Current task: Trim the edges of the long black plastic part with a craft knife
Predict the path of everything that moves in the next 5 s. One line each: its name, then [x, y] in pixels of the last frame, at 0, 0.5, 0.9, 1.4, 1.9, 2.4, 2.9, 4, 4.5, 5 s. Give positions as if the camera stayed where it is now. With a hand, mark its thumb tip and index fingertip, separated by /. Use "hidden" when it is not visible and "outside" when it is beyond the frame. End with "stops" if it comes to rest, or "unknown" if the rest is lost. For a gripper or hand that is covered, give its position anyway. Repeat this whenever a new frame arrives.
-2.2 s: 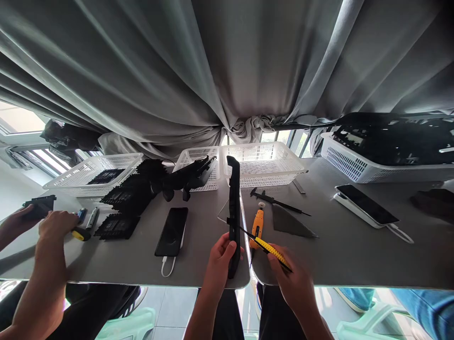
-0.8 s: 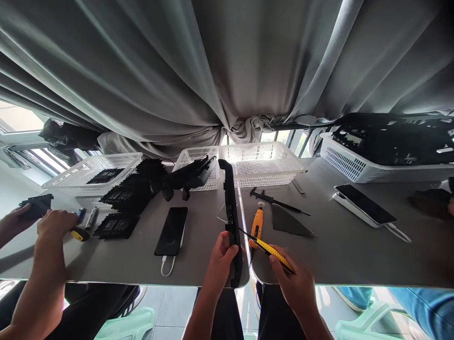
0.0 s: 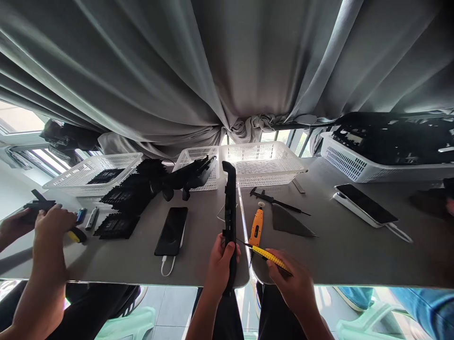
long black plastic part: [231, 220] [233, 221] [235, 222] [240, 222] [240, 223] [237, 226] [238, 232] [238, 235] [237, 239] [236, 243]
yellow and black craft knife: [266, 255] [268, 252] [268, 256] [266, 257] [267, 254] [268, 252] [270, 249] [274, 241] stops
left hand: [236, 238]/[235, 243] [238, 239]/[236, 241] [238, 238]/[237, 242] [242, 242]/[242, 241] [243, 242]/[242, 240] [240, 240]/[239, 237] [239, 240]/[241, 239] [239, 244]/[237, 232] [237, 249]/[238, 229] [234, 250]/[236, 233]
right hand: [269, 259]/[264, 252] [270, 257]/[265, 251] [269, 261]/[264, 253] [267, 262]/[261, 253] [268, 258]/[263, 251] [267, 257]/[264, 251] [268, 254]/[266, 247] [273, 246]/[270, 241] stops

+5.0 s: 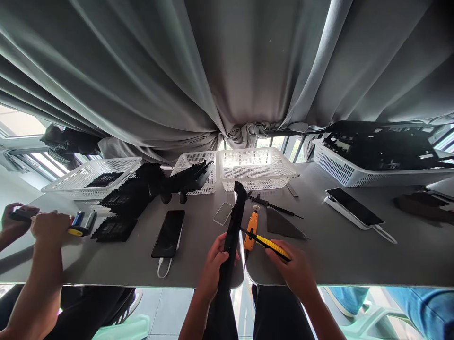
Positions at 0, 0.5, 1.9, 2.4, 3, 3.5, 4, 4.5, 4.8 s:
long black plastic part: [231, 245] [232, 246] [239, 249] [236, 251] [232, 254] [233, 257] [233, 260] stops
yellow and black craft knife: [267, 244] [267, 247] [265, 256] [265, 255] [265, 252] [269, 248] [268, 247] [268, 252] [266, 252]
left hand: [229, 251]/[231, 235] [230, 257]/[231, 233] [242, 250]/[234, 249] [238, 253]/[229, 232] [239, 249]/[236, 242] [241, 248]/[238, 248] [242, 249]/[241, 248] stops
right hand: [266, 248]/[265, 244] [267, 252]/[265, 247] [263, 259]/[259, 254] [263, 258]/[260, 254] [264, 255]/[262, 251] [268, 253]/[265, 248] [266, 253]/[264, 247] [266, 257]/[262, 250] [264, 257]/[261, 250]

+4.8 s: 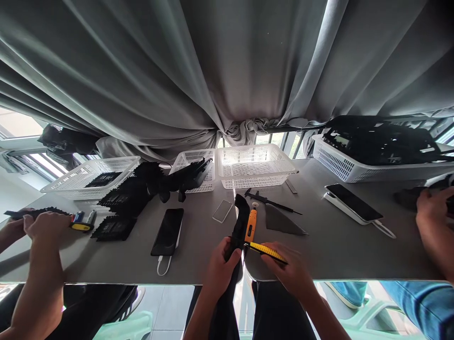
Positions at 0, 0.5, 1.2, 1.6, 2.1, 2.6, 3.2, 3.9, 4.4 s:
long black plastic part: [233, 258] [231, 259] [231, 260] [230, 260] [232, 263] [242, 265] [244, 265] [242, 267] [234, 270]
left hand: [242, 247]/[241, 244] [239, 247]/[236, 247] [238, 244]/[235, 251] [239, 245]/[235, 252] [239, 244]/[238, 250] [245, 247]/[241, 248] [246, 247]/[241, 249] [247, 253]/[242, 248] [229, 244]/[230, 237]
right hand: [262, 254]/[260, 247] [264, 251]/[262, 246] [268, 249]/[266, 244] [269, 248]/[268, 242] [263, 249]/[261, 240] [262, 253]/[257, 241] [260, 251]/[255, 240] [262, 251]/[256, 239] [262, 255]/[256, 244]

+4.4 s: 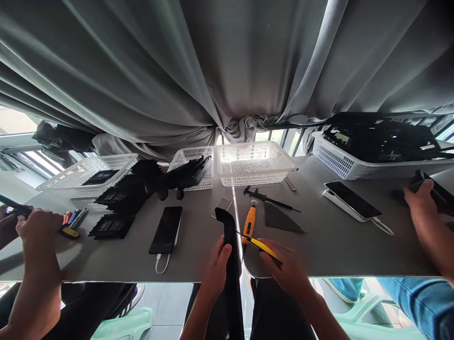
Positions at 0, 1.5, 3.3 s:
yellow and black craft knife: [261, 246] [266, 243] [272, 239]
left hand: [227, 241]/[228, 235] [236, 247]/[240, 253] [234, 250]/[236, 247]
right hand: [260, 252]/[254, 241] [266, 249]/[260, 240] [271, 246]/[268, 238]

